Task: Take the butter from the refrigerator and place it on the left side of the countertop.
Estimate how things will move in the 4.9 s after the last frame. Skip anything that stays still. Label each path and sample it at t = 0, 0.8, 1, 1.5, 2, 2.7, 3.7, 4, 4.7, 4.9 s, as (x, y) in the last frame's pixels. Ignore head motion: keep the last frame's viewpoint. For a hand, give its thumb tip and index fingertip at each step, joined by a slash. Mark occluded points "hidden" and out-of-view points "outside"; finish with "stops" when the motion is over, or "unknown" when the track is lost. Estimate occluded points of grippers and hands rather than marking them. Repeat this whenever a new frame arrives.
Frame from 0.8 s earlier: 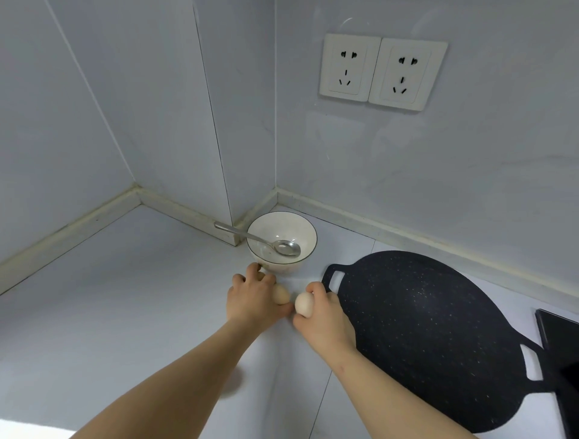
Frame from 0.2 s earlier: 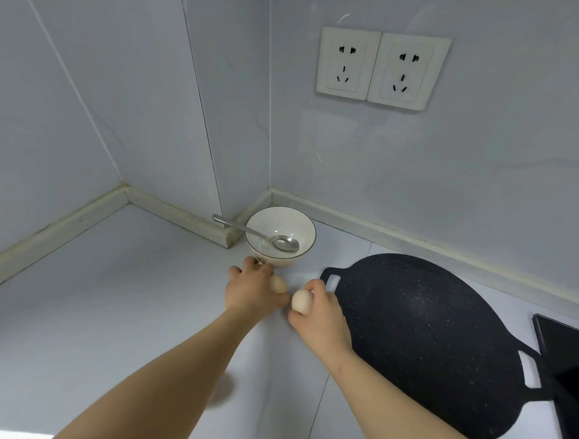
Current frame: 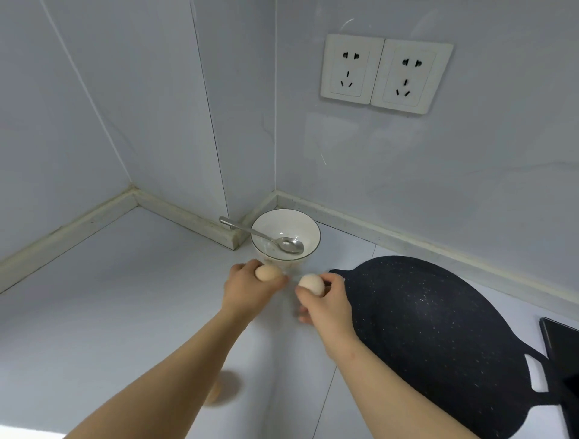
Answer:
white bowl with metal spoon: (286, 238) (292, 226) stops
pale cream egg: (311, 286) (309, 266) (306, 299) (309, 308) (307, 306) (303, 307) (304, 308) (308, 310) stops
light tan egg: (268, 274) (264, 256) (265, 284) (276, 298) (278, 297) (279, 304) stops
brown egg: (213, 392) (213, 392) (213, 392) (213, 392) (213, 392) (213, 392) (213, 392) (213, 392) (203, 366) (213, 312)
left hand: (290, 275)/(273, 275) (291, 255)/(273, 258) (283, 285)/(261, 284) (291, 298)/(265, 284) (295, 294)/(266, 282) (285, 312)/(268, 292) (256, 303)/(266, 268) (254, 310)/(243, 264) (216, 363)/(217, 339) (223, 310)/(220, 290)
right hand: (298, 288)/(311, 274) (295, 270)/(306, 259) (295, 306)/(305, 293) (295, 308)/(313, 302) (297, 307)/(310, 295) (285, 313)/(305, 295) (289, 317)/(301, 284) (292, 324)/(308, 286) (295, 343)/(306, 305) (299, 330)/(307, 294)

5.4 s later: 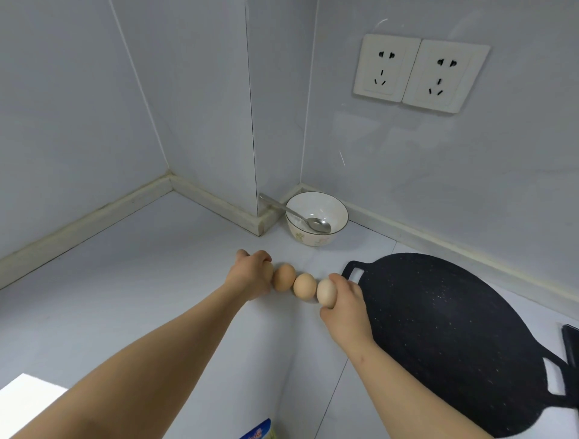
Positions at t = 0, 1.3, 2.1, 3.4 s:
blue and gold butter pack: hidden outside (240, 345) (262, 309)
blue and gold butter pack: (261, 432) (262, 420) (313, 354) (299, 317)
left hand: (263, 270)/(267, 254) outside/(235, 412) (239, 365)/(239, 321) (251, 307)/(270, 290)
right hand: (329, 305)/(325, 279) outside/(235, 418) (289, 384)/(312, 358) (294, 328)/(299, 305)

